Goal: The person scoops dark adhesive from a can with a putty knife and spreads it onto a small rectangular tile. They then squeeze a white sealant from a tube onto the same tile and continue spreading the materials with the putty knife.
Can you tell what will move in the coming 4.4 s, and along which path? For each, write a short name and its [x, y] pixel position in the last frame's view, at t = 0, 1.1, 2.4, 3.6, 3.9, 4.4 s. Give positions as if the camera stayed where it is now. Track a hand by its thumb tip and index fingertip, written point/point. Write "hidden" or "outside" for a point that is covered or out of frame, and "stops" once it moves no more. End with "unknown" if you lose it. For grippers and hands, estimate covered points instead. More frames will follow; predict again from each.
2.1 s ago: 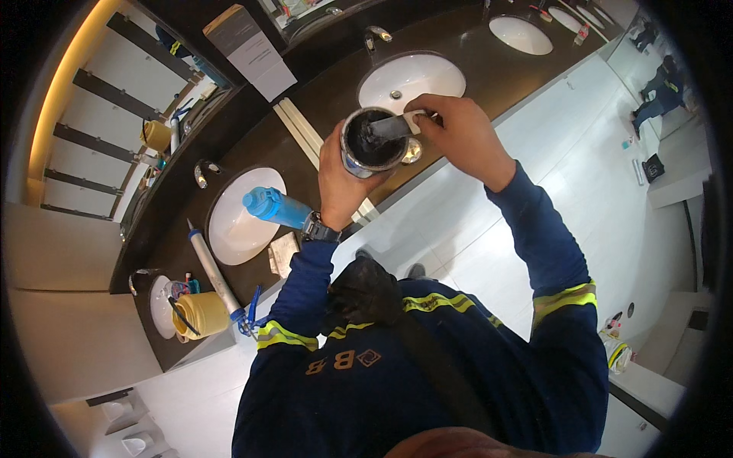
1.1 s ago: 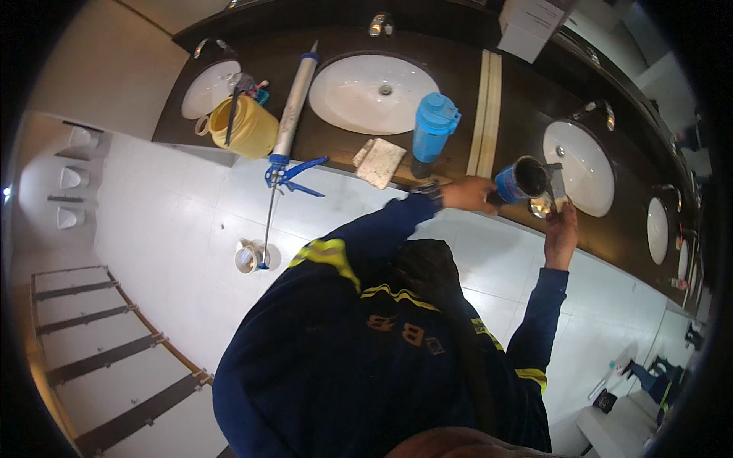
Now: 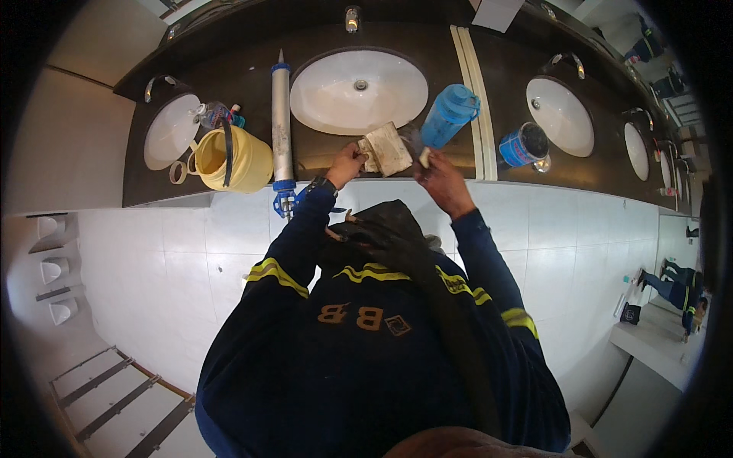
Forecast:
narrow putty knife: [420, 151] [384, 136] [391, 133] [396, 143] [388, 133] [396, 126]
wide rectangular metal scraper with wooden grip: hidden hidden [369, 165] [374, 161] [355, 165] [336, 141]
left hand: [367, 156]/[363, 156] [363, 161]/[361, 163] [354, 157]/[363, 161] [363, 160]/[371, 162] [339, 163]/[347, 166] [309, 144]/[320, 134]
right hand: [433, 158]/[425, 150] [397, 144]/[395, 142] [403, 145]/[400, 140] [385, 169]/[393, 148] [381, 162]/[388, 141] [413, 147]/[406, 127]

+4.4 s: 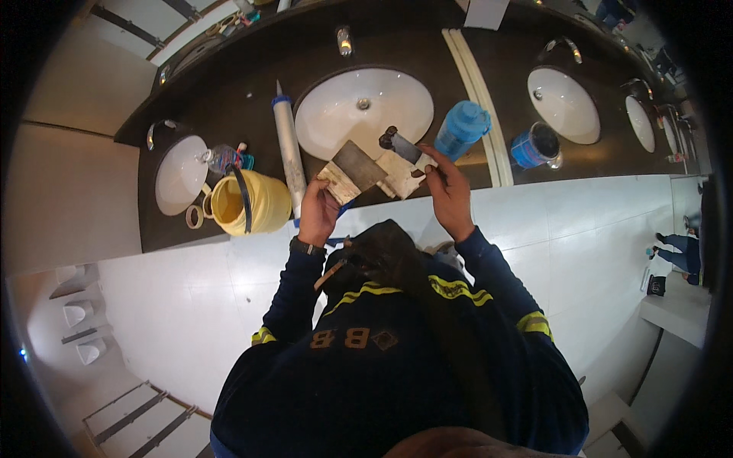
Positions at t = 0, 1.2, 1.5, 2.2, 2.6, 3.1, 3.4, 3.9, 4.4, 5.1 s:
narrow putty knife: [410, 152] [604, 232] [632, 267] [658, 287] [660, 274] [637, 291] [639, 276] [649, 278] [642, 264] [652, 269]
wide rectangular metal scraper with wooden grip: [350, 172] [551, 207] [587, 247] [613, 276] [628, 287] [627, 287] [631, 275] [633, 275] [637, 297] [646, 290]
left hand: [324, 179]/[334, 167] [533, 186]/[545, 177] [578, 234]/[586, 219] [611, 264]/[618, 253] [628, 273]/[635, 269] [627, 277]/[633, 265] [630, 271]/[632, 253] [634, 270]/[633, 257] [640, 290]/[640, 273] [648, 285]/[647, 269]
right hand: [430, 171]/[420, 152] [600, 264]/[604, 249] [627, 292]/[633, 282] [659, 297]/[660, 284] [657, 289]/[653, 279] [645, 285]/[640, 278] [640, 285]/[637, 278] [629, 302]/[646, 284] [631, 279]/[645, 261] [641, 282]/[653, 263]

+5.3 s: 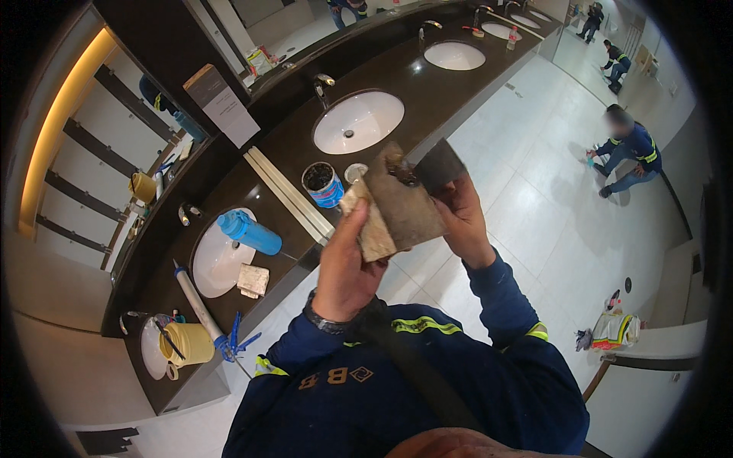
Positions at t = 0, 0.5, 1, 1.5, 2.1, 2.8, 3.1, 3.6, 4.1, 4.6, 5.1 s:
narrow putty knife: [439, 169] [434, 162] [439, 179] [445, 201] [456, 204] [432, 206] [425, 208] [437, 203] [416, 209] [450, 191] [403, 206]
wide rectangular metal scraper with wooden grip: [392, 204] [380, 202] [404, 205] [410, 216] [389, 210] [343, 200] [374, 217] [385, 243] [383, 217] [361, 218] [355, 215]
left hand: [352, 202]/[372, 194] [341, 205]/[358, 190] [367, 203]/[387, 191] [373, 211]/[396, 201] [353, 206]/[370, 192] [325, 219]/[320, 197] [366, 240]/[350, 207] [390, 249]/[392, 218] [354, 217]/[364, 200] [336, 221]/[341, 204] [346, 216]/[354, 218]
right hand: [426, 201]/[428, 161] [436, 186]/[431, 160] [421, 204]/[414, 171] [448, 178]/[428, 183] [462, 180]/[450, 203] [453, 208]/[444, 213] [442, 210]/[432, 218] [458, 202]/[444, 210] [436, 231]/[418, 204] [462, 224]/[439, 193] [419, 235]/[399, 208]

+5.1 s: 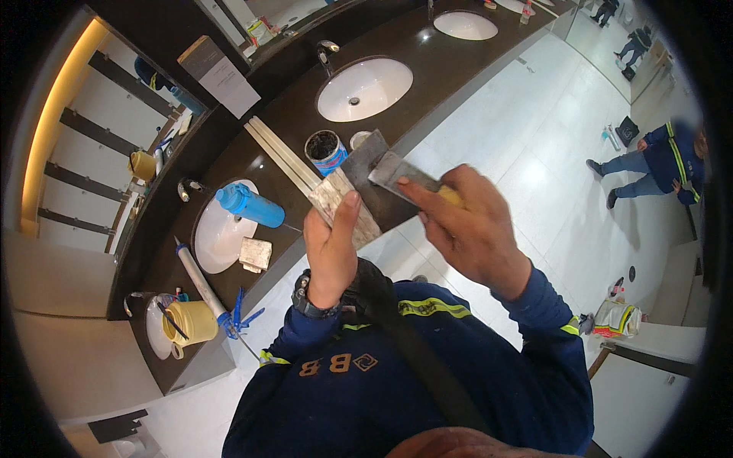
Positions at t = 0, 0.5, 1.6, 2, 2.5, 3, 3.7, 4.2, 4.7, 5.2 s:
narrow putty knife: [415, 183] [424, 187] [429, 171] [487, 201] [354, 138] [329, 140] [334, 137] [338, 135] [333, 128] [328, 127]
wide rectangular metal scraper with wooden grip: [361, 192] [381, 196] [392, 171] [400, 159] [304, 155] [298, 198] [332, 190] [334, 178] [335, 171] [339, 169]
left hand: [351, 193]/[359, 195] [349, 195]/[363, 178] [365, 155]/[388, 147] [388, 150]/[404, 153] [294, 157]/[300, 154] [291, 197]/[293, 199] [329, 194]/[331, 191] [329, 186]/[330, 176] [331, 176]/[332, 161] [335, 175]/[336, 169]
right hand: [431, 215]/[411, 187] [433, 205]/[414, 174] [438, 159]/[431, 173] [484, 214]/[485, 202] [368, 142]/[367, 136] [329, 133]/[333, 128] [331, 132]/[336, 127] [338, 132]/[344, 128] [332, 128]/[336, 124] [328, 128]/[330, 124]

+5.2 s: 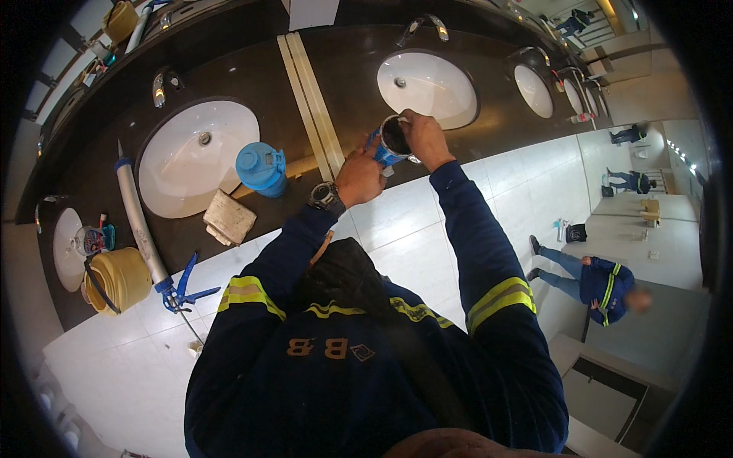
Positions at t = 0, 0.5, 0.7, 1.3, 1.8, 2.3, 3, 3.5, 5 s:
blue can of dark adhesive: [393, 140] [390, 126] [392, 124] [385, 117] [386, 114] [383, 103] stops
narrow putty knife: [402, 120] [407, 120] [415, 109] [393, 99] [389, 99] [392, 92] [383, 90] [376, 99] [389, 91]
wide rectangular metal scraper with wooden grip: [386, 173] [384, 164] [392, 163] [383, 148] [381, 148] [375, 145] stops
left hand: [379, 178]/[379, 168] [376, 166]/[378, 154] [383, 164]/[385, 147] [379, 149]/[370, 148] [380, 151]/[371, 145] [373, 150]/[366, 146] [375, 150]/[365, 146] [371, 149]/[363, 143] [369, 150]/[361, 146]
right hand: [403, 123]/[405, 118] [416, 121]/[417, 113] [417, 112]/[421, 108] [393, 102]/[393, 95] [391, 100]/[387, 94] [399, 94]/[394, 87] [389, 93]/[382, 88] [383, 103]/[372, 100] [393, 93]/[387, 88]

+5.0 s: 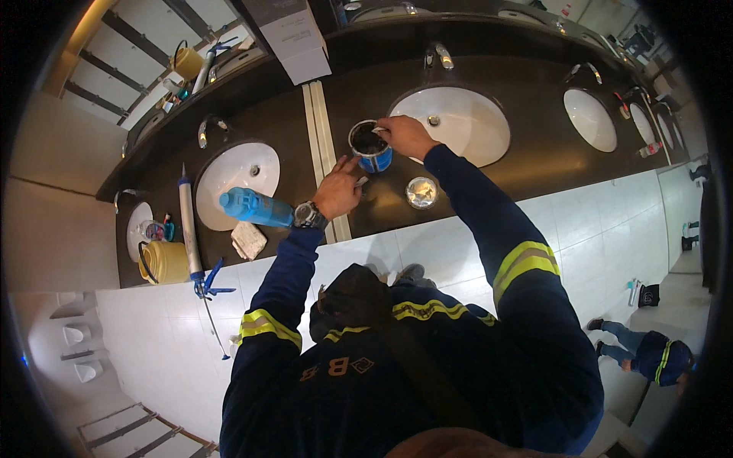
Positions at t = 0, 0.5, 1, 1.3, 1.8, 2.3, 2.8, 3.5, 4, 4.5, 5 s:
blue can of dark adhesive: [371, 147] [371, 147] [371, 147] [371, 147] [371, 147] [371, 147] [362, 143] [345, 157] [327, 161] [284, 161] [284, 161]
narrow putty knife: [377, 129] [409, 107] [391, 140] [373, 174] [414, 149] [389, 120] [392, 119] [394, 130] [390, 132] [386, 135] [391, 140]
wide rectangular metal scraper with wooden grip: [361, 184] [344, 156] [344, 154] [334, 174] [364, 228] [386, 190] [386, 185] hidden hidden [362, 180] [352, 152]
left hand: [356, 189]/[354, 184] [323, 154]/[337, 145] [314, 151]/[338, 136] [307, 172]/[333, 151] [347, 221]/[368, 212] [381, 191]/[382, 188] [378, 189]/[382, 183] [362, 202]/[363, 195] [365, 204]/[369, 189] [356, 180]/[360, 171] [331, 149]/[352, 139]
right hand: [379, 132]/[377, 127] [429, 121]/[417, 109] [384, 185]/[383, 151] [387, 207]/[379, 173] [430, 179]/[428, 158] [393, 124]/[398, 119] [404, 115]/[402, 116] [395, 140]/[395, 136] [395, 147]/[398, 146] [400, 139]/[405, 134] [412, 165]/[408, 147]

